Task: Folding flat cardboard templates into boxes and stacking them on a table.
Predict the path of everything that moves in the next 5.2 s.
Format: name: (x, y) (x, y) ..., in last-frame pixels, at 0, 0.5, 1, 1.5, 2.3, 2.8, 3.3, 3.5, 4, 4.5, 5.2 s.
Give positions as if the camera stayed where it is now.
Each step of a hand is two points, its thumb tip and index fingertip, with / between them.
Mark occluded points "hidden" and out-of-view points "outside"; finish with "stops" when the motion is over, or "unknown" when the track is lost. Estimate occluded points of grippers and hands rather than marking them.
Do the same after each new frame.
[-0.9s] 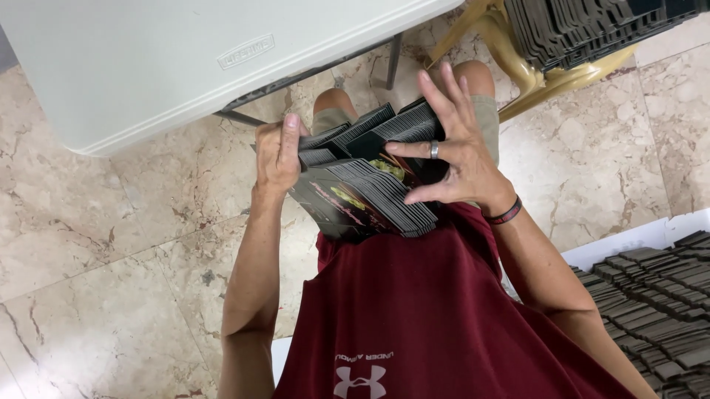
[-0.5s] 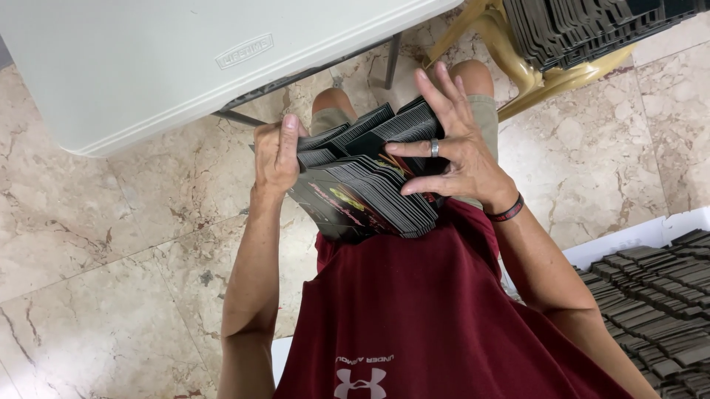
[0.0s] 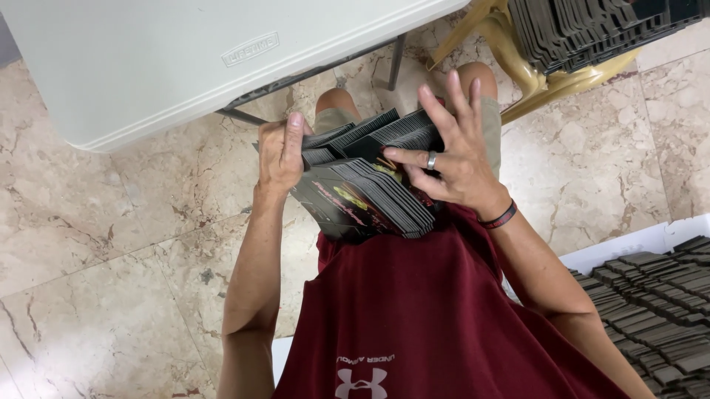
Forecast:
right hand: (403, 158)/(384, 148) (396, 190)/(388, 150) (400, 164)/(390, 150) (390, 197)/(384, 145) (392, 175)/(373, 154) (384, 192)/(375, 154) (385, 188)/(376, 154) (387, 185)/(376, 155) (392, 169)/(382, 164) (380, 201)/(373, 149) (383, 179)/(383, 152)

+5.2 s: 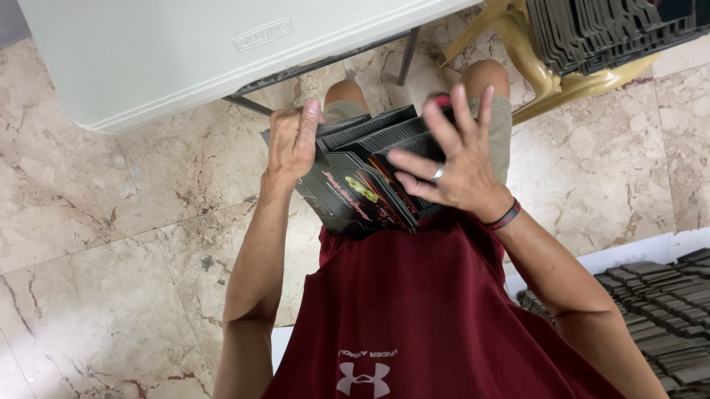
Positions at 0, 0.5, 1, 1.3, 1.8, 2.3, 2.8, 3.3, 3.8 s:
stack of black printed cardboard box templates: (369, 170) (372, 167) (369, 192) (384, 167) (351, 55) outside outside outside outside
left hand: (310, 108)/(328, 128) (312, 107)/(330, 131) (327, 107)/(324, 108) (365, 162)/(351, 115) (275, 96)/(249, 36) outside outside outside outside
right hand: (392, 174)/(394, 147) (392, 177)/(379, 149) (395, 192)/(386, 160) (445, 166)/(480, 114) (408, 108)/outside outside outside outside outside

